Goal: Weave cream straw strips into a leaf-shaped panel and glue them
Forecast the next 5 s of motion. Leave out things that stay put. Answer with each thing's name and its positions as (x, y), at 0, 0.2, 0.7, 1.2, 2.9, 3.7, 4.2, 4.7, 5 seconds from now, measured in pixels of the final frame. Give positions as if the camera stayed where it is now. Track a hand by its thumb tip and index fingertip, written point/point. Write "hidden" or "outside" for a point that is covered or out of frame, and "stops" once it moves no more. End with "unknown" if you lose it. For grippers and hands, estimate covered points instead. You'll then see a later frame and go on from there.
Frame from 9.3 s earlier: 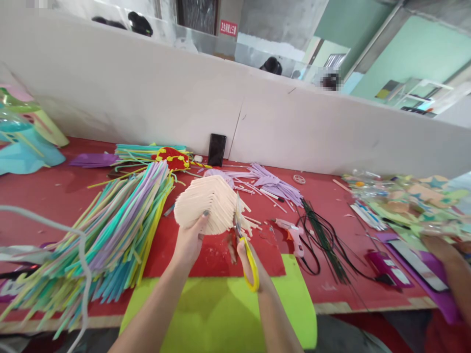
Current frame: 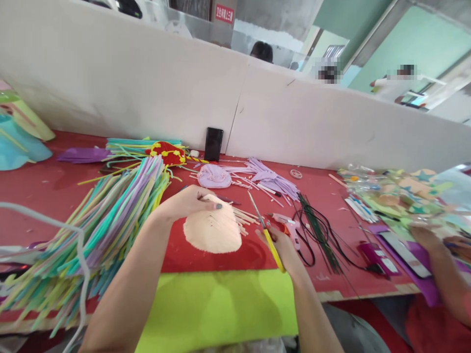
cream woven leaf panel: (212, 227) (199, 238) (195, 254) stops
yellow and red handled scissors: (266, 242) (270, 243) (267, 250) (255, 245) stops
left hand: (220, 207)/(216, 210) (204, 216)/(200, 220) (196, 223)/(196, 222) (198, 209)/(200, 211) (188, 211)/(191, 213) (202, 217)/(204, 217) (202, 208)/(202, 207) stops

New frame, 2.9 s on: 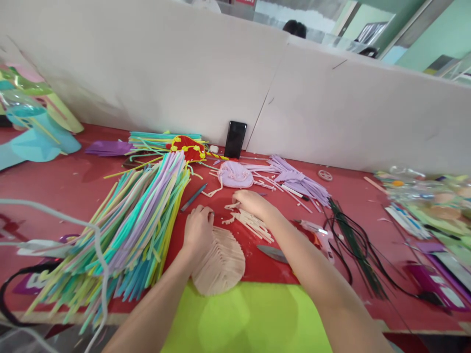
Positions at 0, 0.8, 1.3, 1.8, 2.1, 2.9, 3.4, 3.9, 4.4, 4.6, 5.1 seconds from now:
fringed cream offcut: hidden (242, 211) (243, 212) (242, 213) (255, 212) (254, 221) (244, 228) (266, 224) outside hidden hidden
bunch of loose cream strips: (258, 227) (258, 227) (258, 227) (258, 227) (258, 227) (258, 227) (258, 227) (258, 227) (258, 227) (258, 227) (268, 216)
left hand: (211, 213)/(213, 215) (224, 219)/(226, 220) (227, 211)/(226, 210) (230, 212)/(226, 210) (229, 211)/(226, 211) (244, 231)/(241, 230) (239, 225)/(235, 221) (234, 215)/(234, 215) (225, 216)/(225, 215) (223, 233)/(224, 224) (225, 235)/(224, 232)

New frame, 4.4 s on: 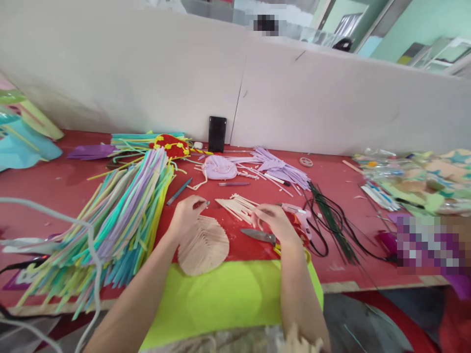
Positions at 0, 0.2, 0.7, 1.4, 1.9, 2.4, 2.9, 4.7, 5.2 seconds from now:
cream woven leaf panel: (203, 246) (203, 246) (204, 246) (216, 208) (226, 208) (225, 205) (221, 207) (220, 203) (220, 203)
bunch of loose cream strips: (238, 208) (238, 208) (246, 200) (252, 195) (252, 195) (252, 195) (252, 195) (244, 192) (245, 188)
left hand: (207, 203)/(208, 203) (208, 220)/(208, 212) (208, 221)/(207, 219) (200, 193)/(199, 195) (219, 207)/(218, 204) (213, 201)/(215, 198) (212, 205)/(213, 195) unknown
right hand: (257, 213)/(251, 219) (246, 209)/(247, 203) (256, 206)/(250, 197) (230, 215)/(230, 200) (244, 203)/(243, 194) (245, 201)/(242, 194) (259, 214)/(257, 211) (248, 186)/(245, 185) (248, 180)/(249, 180)

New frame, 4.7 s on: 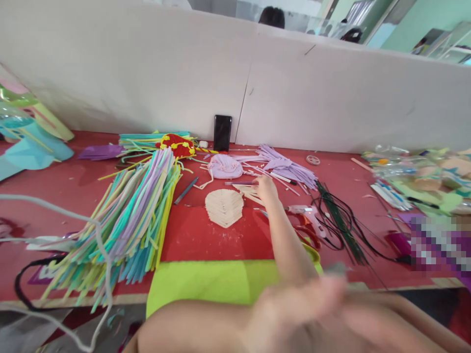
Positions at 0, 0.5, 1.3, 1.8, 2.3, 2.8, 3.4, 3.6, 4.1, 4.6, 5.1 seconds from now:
bunch of loose cream strips: (250, 191) (251, 188) (249, 188) (242, 201) (240, 204) (238, 216) (234, 220) (233, 221) (232, 219) (231, 220) (229, 223)
right hand: (254, 185)/(251, 184) (254, 180)/(255, 179) (255, 186)/(254, 185) (251, 190)/(249, 191) (253, 191)/(251, 193) (245, 198)/(245, 202) (240, 201)/(240, 207) (239, 200)/(241, 207) (238, 203)/(240, 211) (242, 202)/(242, 210) (249, 202)/(252, 212)

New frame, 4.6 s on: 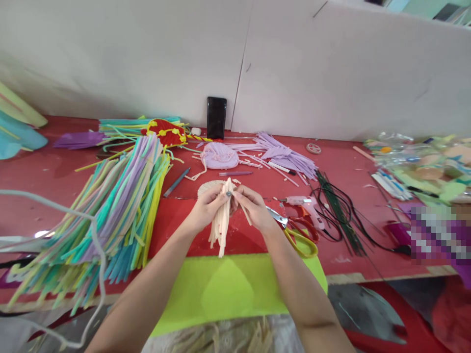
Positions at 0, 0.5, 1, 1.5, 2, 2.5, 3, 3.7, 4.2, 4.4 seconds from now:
yellow and red handled scissors: (287, 225) (287, 225) (287, 225) (287, 225) (287, 225) (287, 225) (287, 225) (280, 217) (297, 216) (283, 207)
bunch of loose cream strips: (222, 216) (219, 219) (203, 201) (177, 196) stops
single cream strip: hidden (251, 212) (264, 186) (237, 187) (217, 184) (226, 192) (223, 191) (235, 207) stops
pink hot glue gun: (305, 205) (305, 205) (305, 205) (305, 205) (306, 203) (308, 202) (311, 188) (312, 182) stops
left hand: (230, 193)/(232, 200) (231, 197)/(231, 206) (208, 177)/(208, 183) (220, 183)/(222, 177) (220, 183)/(218, 184) (226, 188)/(221, 189) (222, 185)/(219, 187) (234, 196)/(230, 199) stops
right hand: (235, 194)/(236, 204) (243, 195)/(247, 205) (266, 185)/(261, 195) (240, 189)/(236, 193) (281, 191)/(281, 189) (312, 215)/(317, 218) (320, 196)/(325, 197) (275, 220)/(276, 212) (299, 217)/(298, 217) (280, 188)/(278, 188)

